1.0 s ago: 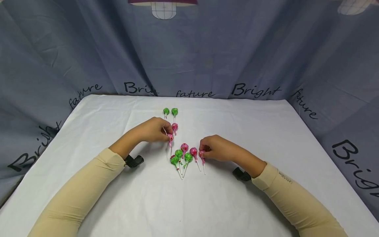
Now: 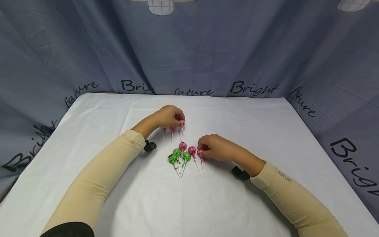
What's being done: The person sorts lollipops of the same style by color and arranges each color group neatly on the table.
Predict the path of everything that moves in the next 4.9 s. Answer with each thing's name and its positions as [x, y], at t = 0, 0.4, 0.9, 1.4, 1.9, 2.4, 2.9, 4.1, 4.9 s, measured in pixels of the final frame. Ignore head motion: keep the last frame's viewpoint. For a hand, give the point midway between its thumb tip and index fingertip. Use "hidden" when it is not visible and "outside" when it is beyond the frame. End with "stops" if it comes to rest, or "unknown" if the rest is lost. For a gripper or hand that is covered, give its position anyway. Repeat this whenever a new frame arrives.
pink lollipop: [200, 153] [201, 154] [201, 154] [200, 153] [200, 154] [200, 154] [200, 154] [191, 125] [189, 126]
left hand: [188, 123] [187, 125] [187, 124] [184, 125] [179, 140] [177, 159] stops
right hand: [204, 154] [204, 154] [204, 154] [204, 154] [204, 154] [204, 154] [205, 154] [195, 125] [193, 124]

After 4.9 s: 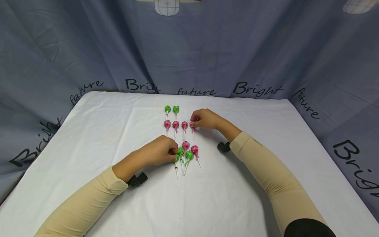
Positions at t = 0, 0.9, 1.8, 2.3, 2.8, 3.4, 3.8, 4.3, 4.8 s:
green lollipop: [176, 158] [176, 158] [176, 158] [175, 142] [181, 113] [184, 104] [186, 108] [186, 111] [187, 111]
left hand: [180, 160] [180, 160] [181, 160] [178, 144] [185, 114] [189, 105] [191, 107] stops
right hand: [196, 124] [198, 142] [200, 153] stops

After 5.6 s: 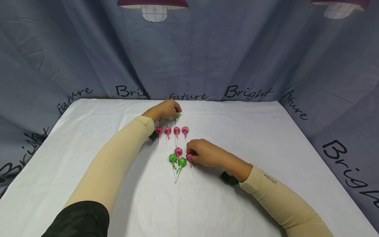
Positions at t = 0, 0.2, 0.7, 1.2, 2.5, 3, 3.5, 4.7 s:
pink lollipop: [189, 157] [189, 157] [188, 157] [189, 157] [188, 157] [193, 141] [196, 129] [194, 128]
left hand: [184, 114] [184, 114] [186, 114] [180, 143] [179, 160] stops
right hand: [193, 159] [193, 158] [193, 159] [193, 158] [193, 157] [198, 141] [200, 128] [198, 127]

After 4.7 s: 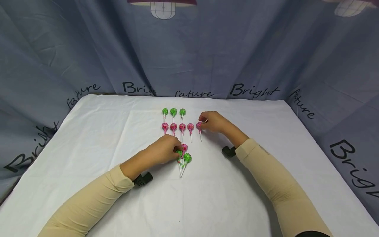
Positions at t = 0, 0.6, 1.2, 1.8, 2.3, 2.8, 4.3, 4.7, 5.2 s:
green lollipop: [179, 154] [180, 154] [179, 154] [179, 154] [178, 146] [186, 116] [191, 112] stops
left hand: [186, 155] [185, 155] [184, 155] [184, 155] [182, 147] [190, 116] [197, 111] [197, 110] [196, 114]
right hand: [204, 125] [196, 144] [191, 160] stops

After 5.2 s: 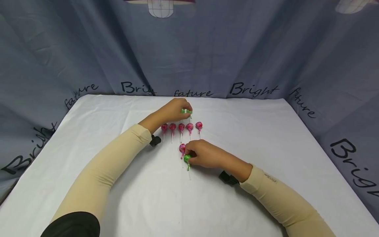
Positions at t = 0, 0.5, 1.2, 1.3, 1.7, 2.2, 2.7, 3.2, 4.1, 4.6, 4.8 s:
green lollipop: [187, 159] [187, 158] [186, 159] [187, 158] [197, 141] [203, 119] [198, 107] [195, 110] stops
left hand: [195, 114] [187, 135] [187, 148] stops
right hand: [192, 160] [192, 160] [192, 159] [193, 158] [202, 143] [208, 120] [203, 107] [201, 109] stops

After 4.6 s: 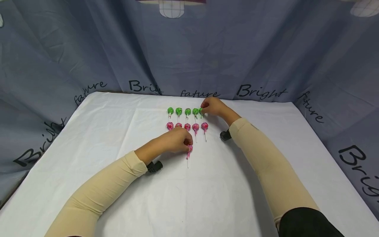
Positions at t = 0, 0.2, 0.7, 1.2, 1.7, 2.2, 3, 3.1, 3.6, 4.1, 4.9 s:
pink lollipop: [190, 149] [190, 149] [190, 149] [190, 149] [190, 149] [190, 149] [208, 129] [212, 126] [214, 127] stops
left hand: [195, 149] [195, 149] [195, 149] [195, 149] [195, 150] [194, 149] [213, 129] [216, 126] [219, 126] stops
right hand: [206, 110] [207, 111] [207, 111] [207, 111] [207, 111] [214, 111] [232, 121] [234, 121] [240, 123] [240, 124] [246, 127]

